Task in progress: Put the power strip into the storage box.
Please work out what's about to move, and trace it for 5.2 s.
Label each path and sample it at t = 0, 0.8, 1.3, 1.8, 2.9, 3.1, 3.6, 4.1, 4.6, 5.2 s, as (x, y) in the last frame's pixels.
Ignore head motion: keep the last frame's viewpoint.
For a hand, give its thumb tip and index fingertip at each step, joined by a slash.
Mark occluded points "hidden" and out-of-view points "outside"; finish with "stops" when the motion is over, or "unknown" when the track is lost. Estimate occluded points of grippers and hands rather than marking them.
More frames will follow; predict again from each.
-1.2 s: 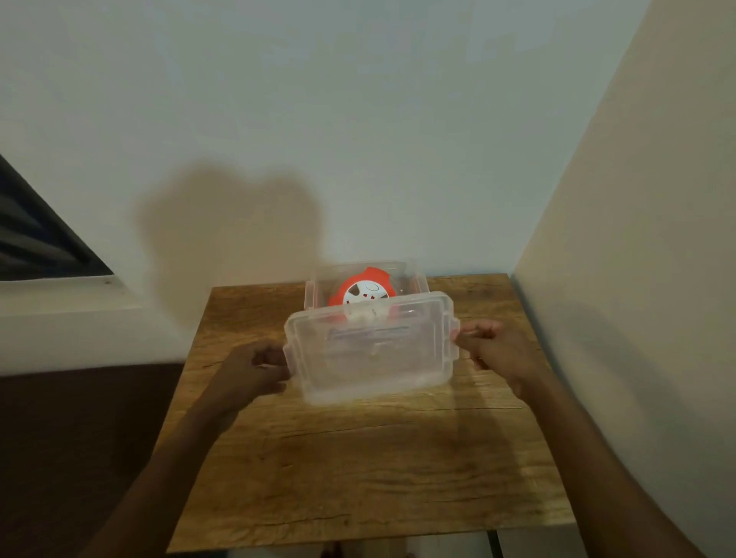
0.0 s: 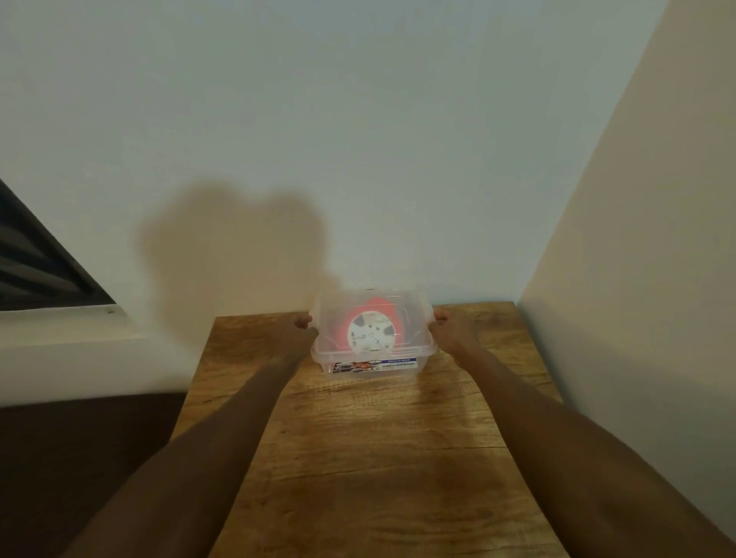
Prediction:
clear plastic lid: (373, 324) (373, 325) (374, 326) (371, 326) (371, 323) (372, 323) (411, 313) (491, 302) (477, 302) (483, 301)
clear storage box with red latches: (373, 339) (373, 339) (374, 339) (371, 338) (372, 336) (373, 337) (411, 327) (491, 316) (477, 315) (485, 314)
left hand: (315, 336)/(308, 320) (314, 335)/(309, 324) (314, 334)/(310, 324) (317, 335)/(307, 329) (317, 337)/(319, 325) (315, 331)/(317, 322) (365, 326)/(365, 310) (448, 320)/(434, 296) (432, 320)/(420, 298) (442, 305)/(431, 298)
right hand: (434, 328)/(426, 325) (425, 332)/(421, 336) (424, 326)/(429, 316) (429, 322)/(425, 319) (427, 319)/(424, 317) (426, 319)/(423, 317) (473, 324)/(462, 309) (557, 305)/(546, 293) (537, 305)/(530, 287) (535, 304)/(533, 294)

